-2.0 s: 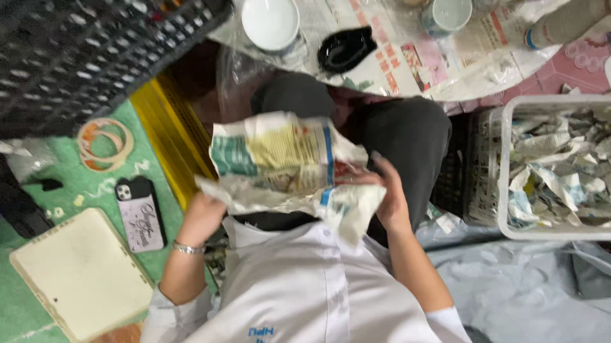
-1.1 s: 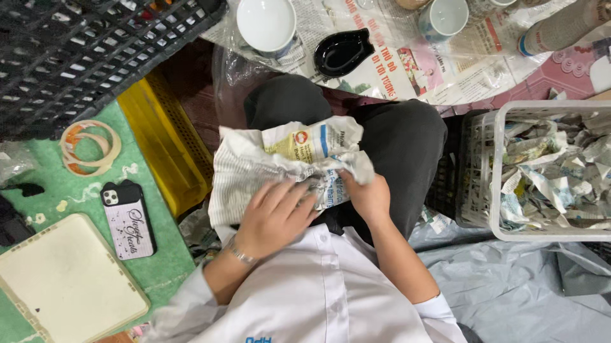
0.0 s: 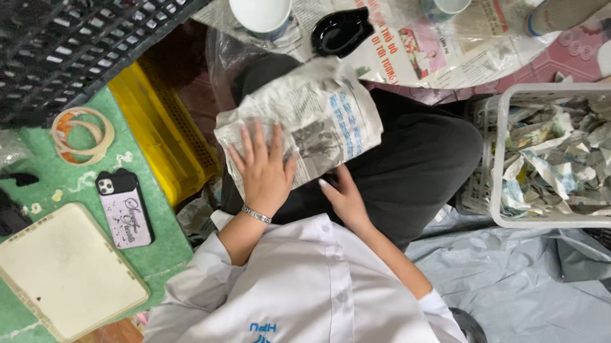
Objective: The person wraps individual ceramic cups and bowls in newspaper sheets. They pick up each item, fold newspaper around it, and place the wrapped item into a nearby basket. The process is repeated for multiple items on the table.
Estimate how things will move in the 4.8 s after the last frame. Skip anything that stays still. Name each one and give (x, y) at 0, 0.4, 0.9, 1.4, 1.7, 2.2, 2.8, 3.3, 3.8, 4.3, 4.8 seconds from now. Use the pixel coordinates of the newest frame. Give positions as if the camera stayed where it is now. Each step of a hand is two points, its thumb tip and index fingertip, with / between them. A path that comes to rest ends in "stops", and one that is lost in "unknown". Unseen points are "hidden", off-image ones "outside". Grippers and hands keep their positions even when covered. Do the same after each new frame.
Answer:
newspaper sheet with blue headline and yellow advert: (301, 124) (300, 124) (315, 111) (313, 109) (313, 129) (299, 142) (273, 161) (262, 158) (272, 162) (274, 162) (278, 165)
left hand: (295, 155)/(277, 125) (307, 171)/(291, 140) (308, 169)/(292, 132) (316, 163)/(307, 150) (324, 138)/(325, 108) (299, 141)/(288, 101) (262, 121)/(242, 90) (294, 139)/(298, 110) (284, 124)/(282, 90) (281, 119)/(278, 87) (283, 116)/(280, 87)
right hand: (328, 176)/(331, 157) (351, 148)/(341, 144) (380, 129)/(363, 124) (348, 135)/(342, 132) (347, 140)/(342, 131) (340, 167)/(339, 149) (313, 198)/(288, 192) (294, 202)/(275, 187) (302, 228)/(286, 216) (311, 168)/(317, 183) (311, 178)/(318, 196)

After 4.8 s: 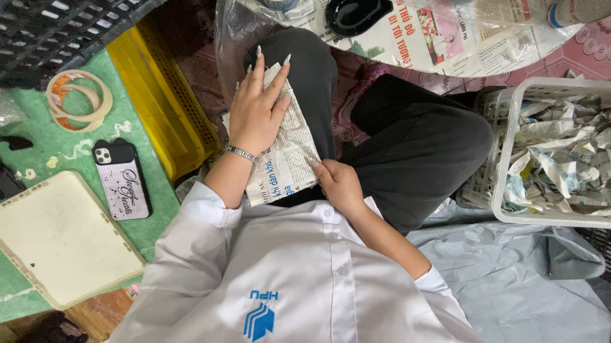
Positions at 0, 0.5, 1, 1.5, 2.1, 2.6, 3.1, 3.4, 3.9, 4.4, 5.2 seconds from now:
newspaper sheet with blue headline and yellow advert: (281, 148) (280, 147) (277, 148) (284, 153) (287, 135) (317, 109) (290, 159) (286, 151) (282, 139) (328, 128) outside
left hand: (288, 97)/(287, 64) (291, 99)/(289, 64) (290, 156)/(289, 120) (243, 181)/(268, 169) (267, 138)/(254, 139) (282, 142)/(262, 128) (270, 174)/(288, 154) (276, 168)/(274, 138) (270, 146)/(268, 126) (314, 133)/(289, 85) outside
right hand: (313, 163)/(319, 182) (314, 169)/(318, 188) (329, 161)/(312, 149) (322, 174)/(311, 163) (317, 130)/(325, 145) (347, 144)/(352, 140) (319, 186)/(300, 168) (306, 169)/(304, 157) (294, 133)/(315, 136) (354, 135)/(352, 131) outside

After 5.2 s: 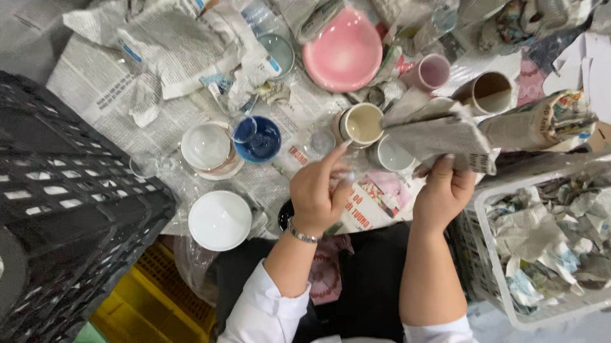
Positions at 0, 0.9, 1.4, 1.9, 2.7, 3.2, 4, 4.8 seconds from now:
newspaper sheet with blue headline and yellow advert: (444, 141) (334, 91) stops
crumpled newspaper with photo and orange headline: hidden hidden hidden hidden (333, 153) (333, 148) (341, 156) (350, 161)
left hand: (349, 175)/(343, 148) (341, 155)/(345, 149) (343, 146)/(343, 144) (340, 158)/(332, 133) (310, 172)/(313, 131) (326, 173)/(315, 128) (324, 163)/(324, 129) (339, 168)/(333, 133)

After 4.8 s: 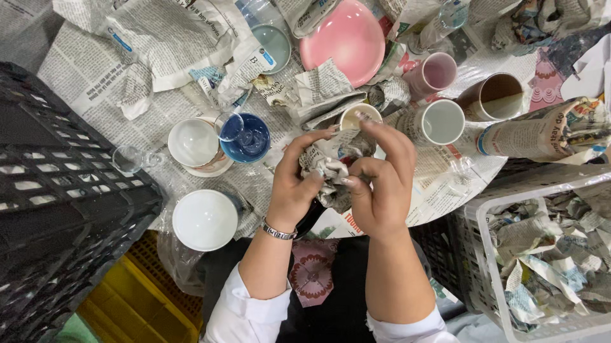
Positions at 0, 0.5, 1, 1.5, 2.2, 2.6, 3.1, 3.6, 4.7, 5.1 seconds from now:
crumpled newspaper with photo and orange headline: (334, 167) (329, 167) (323, 163) (330, 165) (321, 125) (323, 120) (350, 153) (303, 109) (297, 110) (295, 100)
crumpled newspaper with blue headline and red masthead: hidden hidden hidden hidden hidden hidden hidden hidden (355, 111) (353, 73)
left hand: (321, 173)/(321, 135) (292, 155)/(311, 133) (286, 168)/(306, 121) (288, 156)/(303, 127) (268, 145)/(296, 128) (269, 145)/(296, 128) (285, 148)/(308, 142) (257, 146)/(282, 123) (258, 147)/(280, 130) (255, 148)/(282, 134)
right hand: (338, 174)/(357, 167) (338, 177)/(329, 147) (348, 158)/(348, 142) (379, 149)/(382, 156) (317, 177)/(341, 121) (341, 165)/(335, 161) (389, 146)/(397, 122) (351, 172)/(369, 149) (445, 151)/(443, 142) (347, 163)/(344, 145)

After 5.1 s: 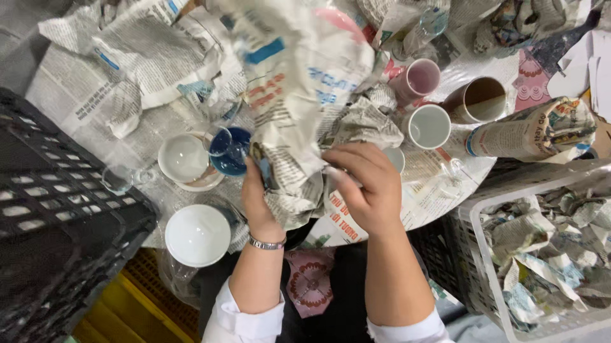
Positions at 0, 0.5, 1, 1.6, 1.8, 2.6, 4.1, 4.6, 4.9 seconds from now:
cream ribbed ceramic cup: hidden hidden (399, 115) (365, 134) (363, 127) (363, 122) stops
crumpled newspaper with photo and orange headline: (282, 110) (278, 136) (165, 146) (166, 131) (169, 128) (253, 119) (312, 295) (307, 288) (288, 309)
crumpled newspaper with blue headline and red masthead: (339, 81) (292, 79) (176, 75) (218, 80) (221, 77) (322, 108) (353, 330) (348, 313) (377, 313)
left hand: (245, 159)/(271, 143) (252, 165)/(268, 153) (199, 190)/(201, 168) (241, 190)/(216, 172) (239, 181)/(219, 165) (263, 174)/(275, 173) outside/(379, 313) (314, 327)/(329, 318) outside/(303, 330)
right hand: (336, 170)/(331, 153) (332, 174)/(324, 147) (412, 134)/(412, 119) (379, 134)/(382, 117) (378, 128)/(382, 111) (387, 167)/(438, 118) (368, 336)/(375, 310) (367, 331)/(366, 310) (396, 309)/(389, 296)

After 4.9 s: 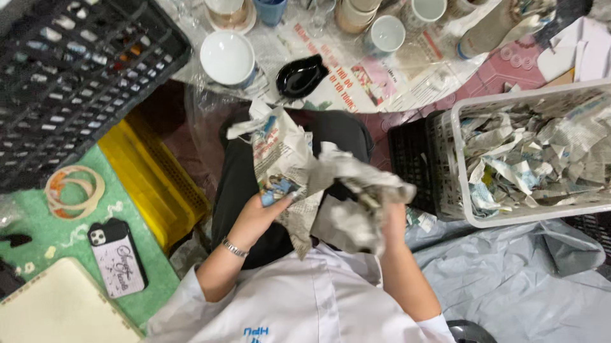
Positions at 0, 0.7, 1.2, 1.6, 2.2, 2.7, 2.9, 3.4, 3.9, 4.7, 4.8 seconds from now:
crumpled newspaper with photo and orange headline: (284, 171) (268, 248) (338, 217) (330, 215) (323, 206) (336, 210) (340, 224) (324, 230) (392, 210) (463, 158) (463, 156)
crumpled newspaper with blue headline and red masthead: (358, 195) (326, 162) (356, 154) (353, 152) (348, 146) (315, 160) (307, 167) (291, 168) (301, 173) (314, 203) (318, 199)
left hand: (290, 199)/(294, 194) (320, 193)/(330, 183) (261, 174)/(272, 163) (324, 206)/(321, 179) (297, 180)/(300, 162) (330, 210)/(342, 180) (333, 216)/(338, 177) (337, 226)/(343, 194) (333, 237)/(338, 207) (341, 238)/(343, 216) (346, 231)/(350, 208)
right hand: (375, 189)/(371, 183) (322, 245)/(300, 208) (349, 167)/(340, 177) (367, 169)/(345, 171) (335, 197)/(343, 169) (323, 217)/(328, 197) (375, 200)/(377, 178) (348, 260)/(347, 218) (419, 203)/(422, 196) (445, 173)/(451, 168) (446, 173)/(451, 168)

